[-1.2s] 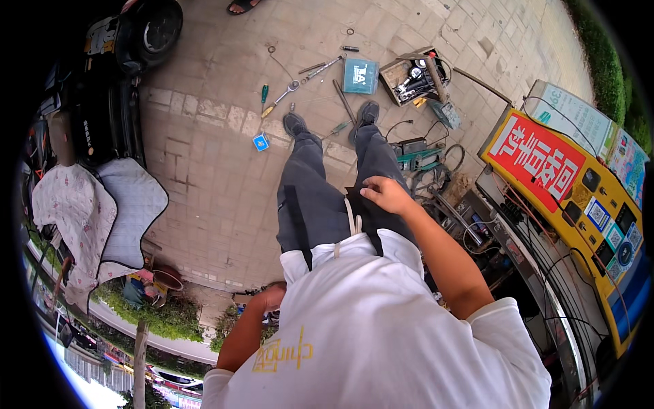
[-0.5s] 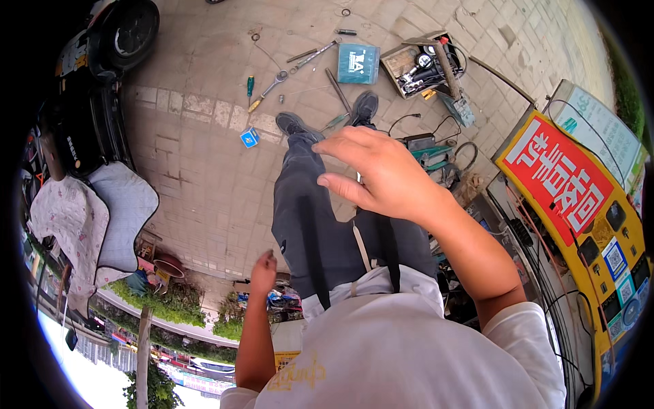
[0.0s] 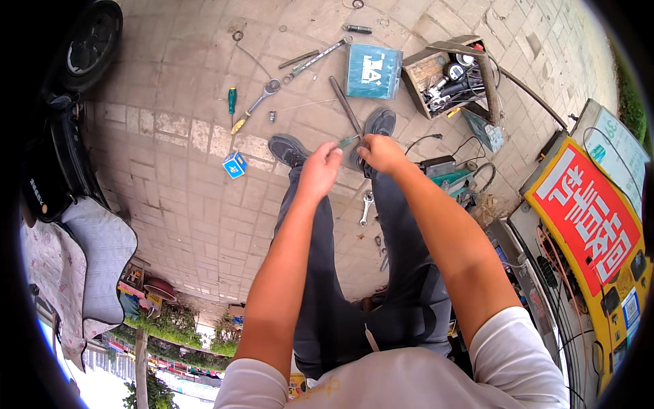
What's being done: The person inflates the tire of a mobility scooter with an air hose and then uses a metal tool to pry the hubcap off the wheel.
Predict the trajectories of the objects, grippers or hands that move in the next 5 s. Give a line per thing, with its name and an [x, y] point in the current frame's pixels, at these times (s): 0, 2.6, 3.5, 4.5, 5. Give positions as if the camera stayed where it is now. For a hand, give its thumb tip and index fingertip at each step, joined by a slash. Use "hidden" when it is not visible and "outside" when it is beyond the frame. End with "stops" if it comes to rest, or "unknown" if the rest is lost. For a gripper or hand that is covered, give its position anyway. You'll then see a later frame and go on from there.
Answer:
tire inflator with round gauge and black hose: hidden [554, 128] [407, 113] [442, 175] [566, 279]
short gray hose with red tip: [494, 61] [494, 61] [467, 42] hidden hidden
left hand: [340, 151]/[336, 144] [490, 137]/[466, 91] [403, 106]/[416, 122] [435, 143]/[455, 163] [600, 202]/[595, 249]
right hand: [358, 153]/[362, 145] [593, 322]/[586, 285] [488, 78]/[487, 68] unknown

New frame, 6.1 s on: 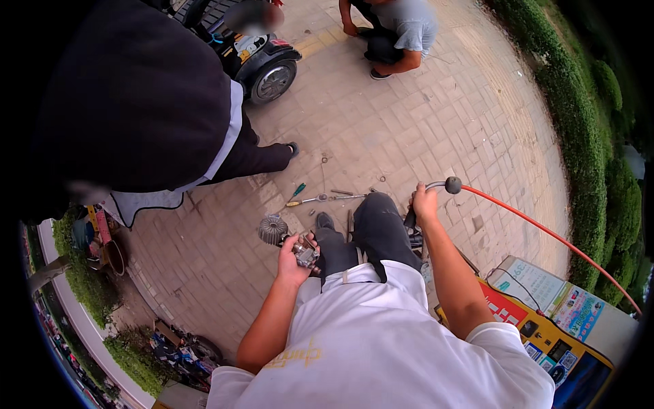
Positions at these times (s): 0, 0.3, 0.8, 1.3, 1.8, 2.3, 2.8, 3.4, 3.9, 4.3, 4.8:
tire inflator with round gauge and black hose: [291, 241] [288, 210] [306, 121] [337, 71] [368, 38] [383, 22] [340, 22] [287, 44] [238, 73] [213, 102] [212, 139]
orange air hose with black coupler and ball stop: [454, 185] [340, 137] [343, 81] [415, 65] [455, 58] [477, 58] [416, 54] [362, 42] [365, 67] [353, 83] [295, 84]
left hand: [297, 233]/[302, 240] [298, 202]/[303, 202] [307, 111]/[319, 114] [345, 64]/[354, 71] [385, 40]/[386, 48] [394, 23]/[399, 33] [355, 21]/[361, 30] [297, 34]/[300, 37] [251, 64]/[254, 69] [229, 98]/[226, 100] [229, 130]/[226, 132]
right hand: [421, 183]/[418, 192] [306, 147]/[305, 157] [310, 85]/[308, 91] [381, 54]/[369, 59] [416, 40]/[400, 48] [489, 83]/[490, 61] [427, 63]/[424, 64] [468, 86]/[463, 70] [573, 167]/[572, 186] [413, 74]/[424, 88] [320, 55]/[329, 57]

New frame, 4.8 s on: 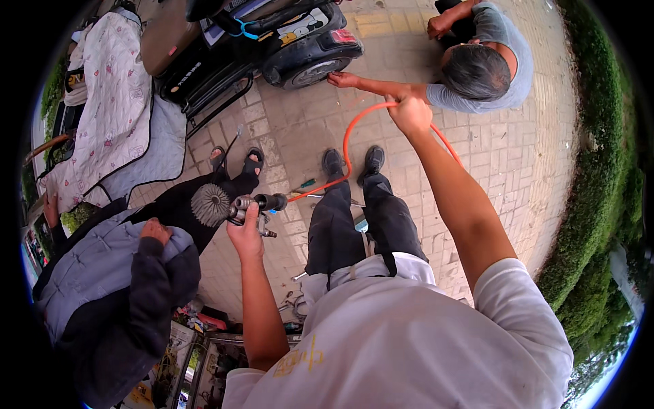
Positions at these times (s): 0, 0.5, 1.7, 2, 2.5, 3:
tire inflator with round gauge and black hose: [233, 210] [293, 187] [271, 325] [303, 235] [300, 198] [272, 167]
orange air hose with black coupler and ball stop: [347, 153] [327, 189] [469, 271] [402, 235] [391, 215] [359, 200]
left hand: [254, 204]/[249, 198] [311, 183]/[313, 177] [286, 322]/[313, 262] [301, 225]/[326, 212] [302, 187]/[319, 188] [279, 157]/[289, 160]
right hand: [393, 104]/[402, 109] [323, 197]/[319, 172] [389, 306]/[387, 283] [390, 251]/[388, 232] [397, 209]/[400, 190] [576, 334]/[599, 264]

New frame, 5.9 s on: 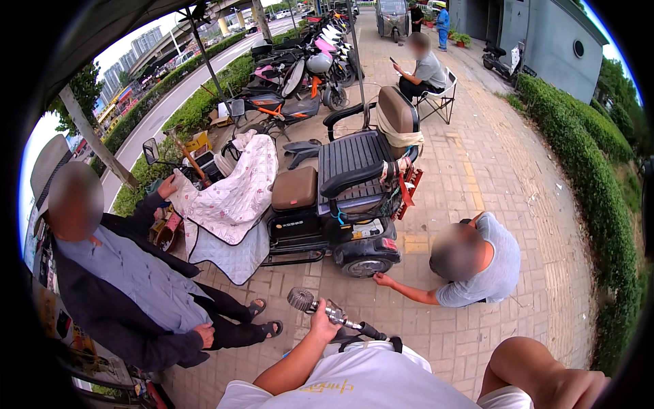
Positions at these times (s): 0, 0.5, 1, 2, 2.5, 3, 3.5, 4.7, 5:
tire inflator with round gauge and black hose: [318, 308] [315, 307] [315, 305] [369, 322] [403, 337] [375, 319] [371, 314] stops
orange air hose with black coupler and ball stop: [375, 333] [374, 335] [373, 335] [428, 361] [452, 394] [422, 326] [393, 319] stops
left hand: [322, 299]/[330, 304] [320, 299]/[327, 304] [320, 298]/[327, 303] [329, 294]/[352, 294] [303, 299]/[309, 302] [360, 289]/[358, 290] [369, 279]/[368, 279] [375, 277]/[377, 275] [377, 273]/[378, 273]

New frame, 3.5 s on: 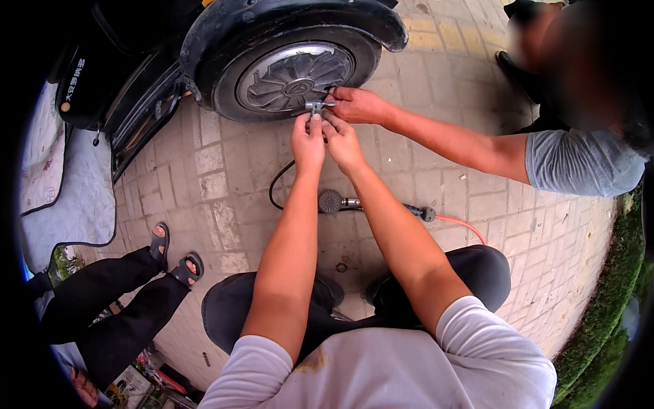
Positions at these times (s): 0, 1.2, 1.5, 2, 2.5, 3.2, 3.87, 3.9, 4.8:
tire inflator with round gauge and black hose: [344, 202] [349, 203] [348, 203] [351, 202] [349, 202] [347, 204] [364, 155] [368, 150] [385, 167]
orange air hose with black coupler and ball stop: [439, 216] [439, 216] [439, 216] [439, 216] [439, 216] [439, 216] [408, 211] [412, 212] [435, 258]
left hand: [316, 114]/[316, 115] [331, 105]/[337, 100] [334, 96]/[338, 96] [337, 90]/[340, 92] [329, 90]/[333, 91] [317, 102]/[319, 102] [333, 124]/[332, 123] [338, 124]/[336, 121] [373, 133]/[372, 126]
right hand: [324, 121]/[320, 115] [334, 112]/[338, 103] [334, 115]/[339, 100] [338, 110]/[342, 91] [333, 104]/[341, 89] [345, 120]/[354, 104] [363, 173]/[371, 173] [363, 169]/[373, 170] [380, 179]/[390, 186]

